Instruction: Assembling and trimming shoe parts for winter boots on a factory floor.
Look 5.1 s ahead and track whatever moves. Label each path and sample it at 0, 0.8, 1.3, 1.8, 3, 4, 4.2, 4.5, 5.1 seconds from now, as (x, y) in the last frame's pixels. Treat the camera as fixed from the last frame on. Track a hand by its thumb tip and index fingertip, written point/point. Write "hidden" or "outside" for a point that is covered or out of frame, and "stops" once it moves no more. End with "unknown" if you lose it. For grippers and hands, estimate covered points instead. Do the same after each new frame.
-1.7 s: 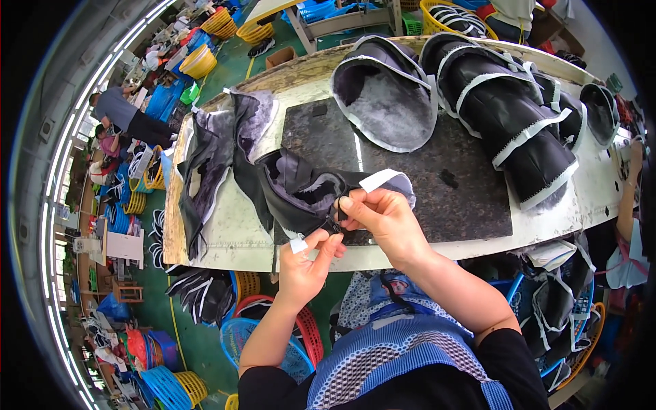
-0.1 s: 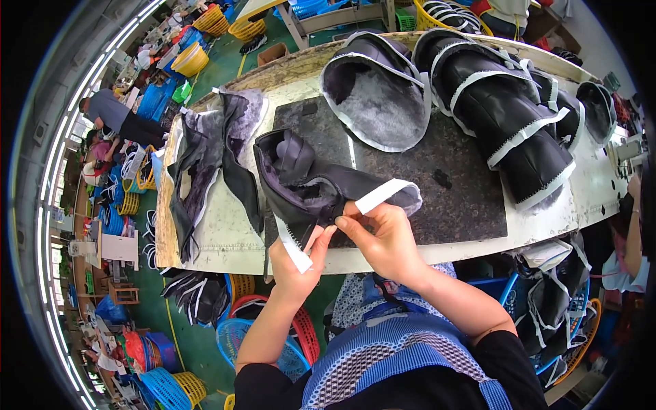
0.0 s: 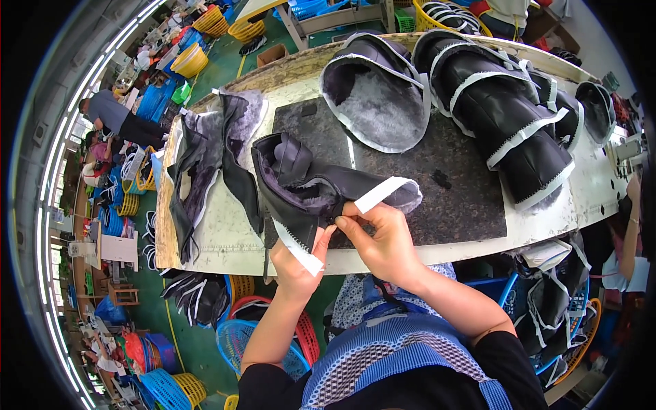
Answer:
black fur-lined boot upper: (308, 190) (316, 193) (344, 221) (340, 224) (322, 266) (363, 112) (377, 88) (383, 101) (383, 101)
black fur-lined boot upper: (235, 152) (235, 152) (235, 152) (235, 152) (235, 152) (235, 152) (235, 152) (235, 152) (261, 158)
left hand: (328, 229)/(322, 235) (332, 233)/(326, 227) (348, 254)/(352, 255) (345, 263)/(345, 262) (346, 299)/(342, 276) (377, 134)/(376, 129) (415, 87)/(414, 91) (366, 180)/(354, 163) (290, 221)/(283, 201)
right hand: (343, 221)/(346, 223) (356, 222)/(354, 196) (367, 236)/(376, 226) (363, 240)/(373, 232) (342, 248)/(351, 235) (448, 185)/(455, 160) (441, 177)/(443, 161) (449, 175)/(450, 169) (451, 167)/(441, 161)

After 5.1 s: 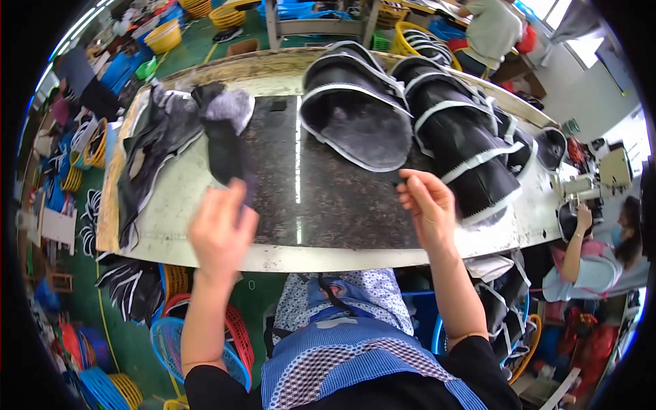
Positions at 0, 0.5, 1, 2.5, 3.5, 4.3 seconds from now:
black fur-lined boot upper: (226, 143) (289, 179) (281, 174) (228, 184) (240, 150) (244, 147)
small black zipper slider: (401, 180) (366, 246) hidden (304, 232) (312, 193) (315, 188)
left hand: (246, 214)/(244, 191) (363, 258)/(367, 230) (366, 259)/(365, 244) (279, 243)/(278, 231) (295, 189)/(309, 185) (312, 184)/(323, 183)
right hand: (412, 180)/(402, 174) (376, 246)/(372, 232) (386, 243)/(384, 240) (306, 220)/(301, 224) (324, 197)/(322, 188) (331, 191)/(327, 183)

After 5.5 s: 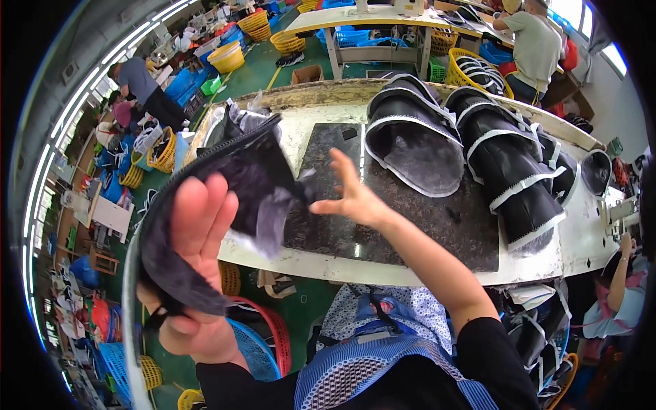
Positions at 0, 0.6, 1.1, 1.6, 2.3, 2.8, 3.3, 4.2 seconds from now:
black fur-lined boot upper: (236, 190) (293, 231) (366, 200) (361, 193) (351, 190) (349, 190) (345, 191) (327, 210)
left hand: (175, 341)/(178, 191) (275, 247)/(268, 150) (368, 224)/(373, 206) (374, 198)/(377, 195) (364, 194)/(366, 196) (364, 194)/(366, 196) (354, 205)/(353, 202) (337, 240)/(339, 245)
right hand: (313, 209)/(328, 155) (339, 199)/(333, 208) (397, 203)/(400, 187) (407, 215)/(401, 203) (398, 231)/(393, 216) (393, 210)/(394, 217) (397, 204)/(390, 207) (349, 215)/(343, 215)

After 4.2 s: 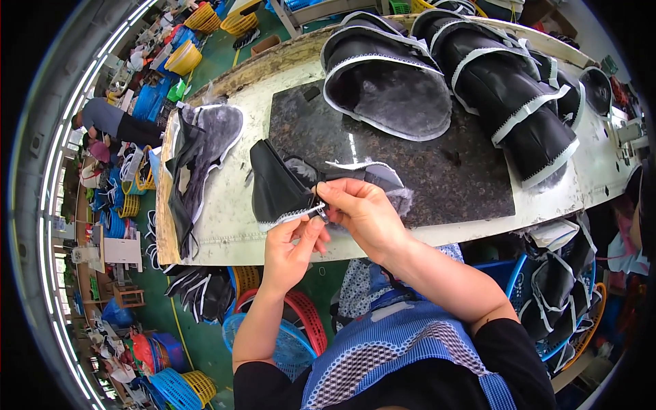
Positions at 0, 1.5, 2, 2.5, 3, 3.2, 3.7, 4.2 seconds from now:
black fur-lined boot upper: (297, 190) (334, 208) (320, 213) (338, 232) (322, 264) (321, 259) (345, 185) (394, 90)
left hand: (318, 220)/(324, 224) (337, 231)/(334, 242) (327, 245)/(329, 243) (341, 271)/(350, 255) (331, 272)/(320, 233) (336, 279)/(322, 237) (369, 235)/(366, 212) (414, 108)/(405, 97)
right hand: (324, 189)/(318, 190) (347, 206)/(356, 204) (337, 225)/(348, 222) (370, 184)/(374, 180) (330, 241)/(334, 206) (335, 232)/(337, 196) (452, 166)/(460, 143) (460, 159)/(464, 153)

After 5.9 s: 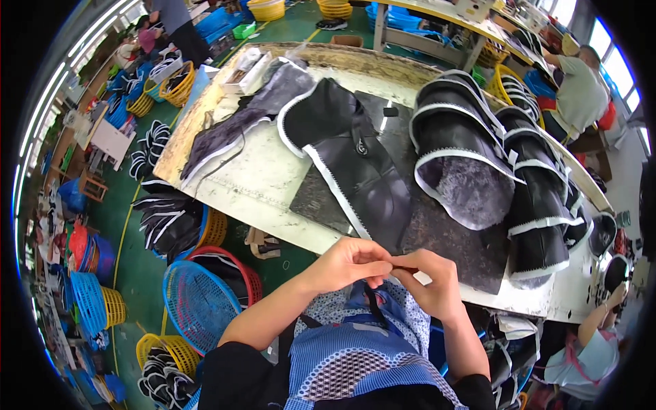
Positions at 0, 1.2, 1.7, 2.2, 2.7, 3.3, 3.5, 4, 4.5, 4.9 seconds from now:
black fur-lined boot upper: (351, 159) (310, 174) (323, 173) (343, 145) (341, 144) (337, 146) (344, 148) (380, 152) (380, 150) (348, 150)
small black zipper slider: hidden hidden hidden (448, 262) (414, 252) (389, 266) (386, 272) (425, 244) hidden hidden
left hand: (390, 265)/(394, 264) (411, 248)/(412, 264) (425, 254)/(418, 278) (395, 252)/(398, 240) (390, 255)/(389, 244) (375, 244)/(384, 245) (377, 245)/(387, 243) (405, 233)/(412, 226) (408, 235)/(412, 232) (412, 246)/(417, 243)
right hand: (399, 269)/(398, 253) (425, 245)/(429, 245) (444, 247)/(444, 248) (453, 259)/(452, 262) (420, 246)/(417, 243) (394, 264)/(391, 257) (392, 269)/(389, 262) (429, 251)/(434, 244) (423, 242)/(428, 235) (423, 243)/(424, 237)

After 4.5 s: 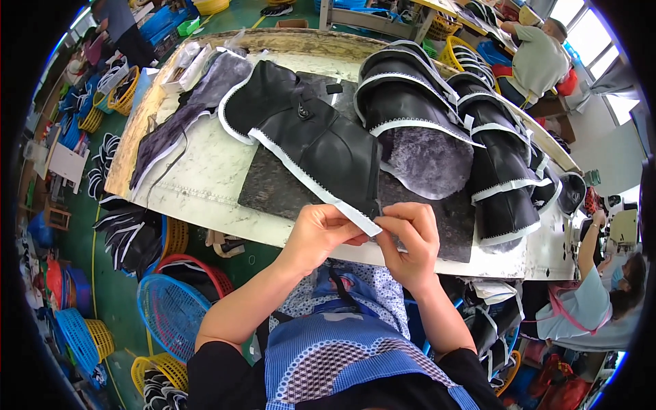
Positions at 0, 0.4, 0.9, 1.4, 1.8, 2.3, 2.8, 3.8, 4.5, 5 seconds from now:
black fur-lined boot upper: (313, 138) (301, 139) (289, 155) (254, 156) (331, 165) (325, 163) (320, 159) (352, 172) (358, 159) (341, 168)
left hand: (361, 223)/(366, 218) (368, 232)/(373, 228) (341, 251)/(350, 205) outside (356, 150)/(356, 150) (349, 167)/(350, 167) (358, 178)/(358, 175) (391, 148)/(391, 143) (390, 163)/(385, 158) (365, 180)/(358, 180)
right hand: (379, 228)/(383, 220) (379, 228)/(380, 221) (385, 205)/(387, 183) (334, 184)/(334, 172) (390, 186)/(386, 161) (381, 199)/(369, 204) (372, 201)/(367, 201) (401, 169)/(407, 165) (409, 184)/(394, 186) (403, 174)/(390, 175)

